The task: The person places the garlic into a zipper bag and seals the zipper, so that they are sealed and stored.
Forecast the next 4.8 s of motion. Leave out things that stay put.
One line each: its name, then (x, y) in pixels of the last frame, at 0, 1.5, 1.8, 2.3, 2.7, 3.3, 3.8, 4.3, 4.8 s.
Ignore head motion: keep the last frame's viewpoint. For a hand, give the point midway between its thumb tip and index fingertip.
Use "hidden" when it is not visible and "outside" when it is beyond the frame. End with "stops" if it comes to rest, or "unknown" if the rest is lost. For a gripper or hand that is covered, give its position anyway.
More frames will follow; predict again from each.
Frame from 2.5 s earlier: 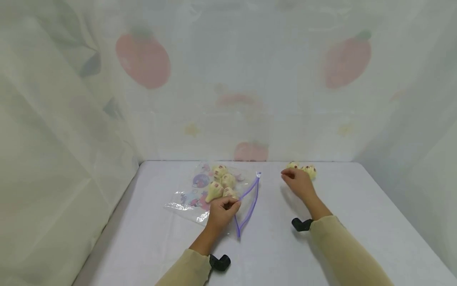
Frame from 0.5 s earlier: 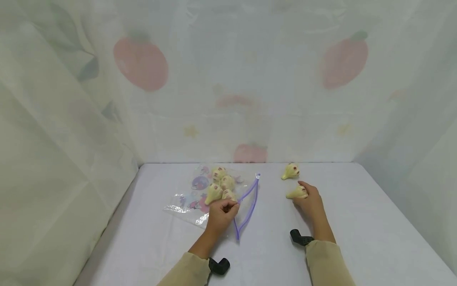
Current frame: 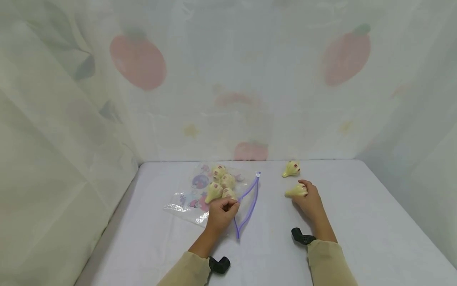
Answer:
garlic bulb: (298, 191) (292, 186) (290, 186) (289, 184) (288, 184) (287, 186) (283, 188) (273, 191) (256, 195)
right hand: (293, 189) (287, 184) (286, 184) (285, 184) (286, 184) (284, 187) (281, 189) (269, 192) (250, 196)

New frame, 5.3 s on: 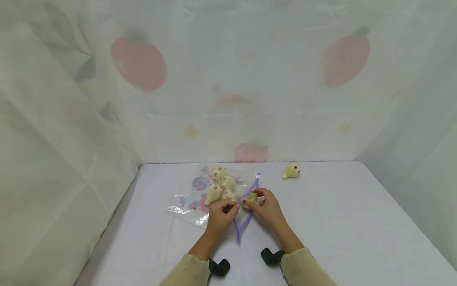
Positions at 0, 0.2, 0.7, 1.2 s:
garlic bulb: (251, 199) (248, 199) (237, 189) (234, 187)
right hand: (246, 199) (247, 199) (237, 200) (236, 201)

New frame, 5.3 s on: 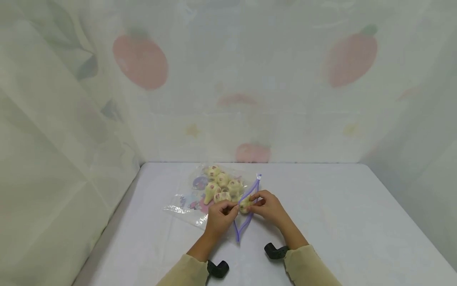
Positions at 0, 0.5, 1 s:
right hand: (244, 206) (249, 202) (259, 194)

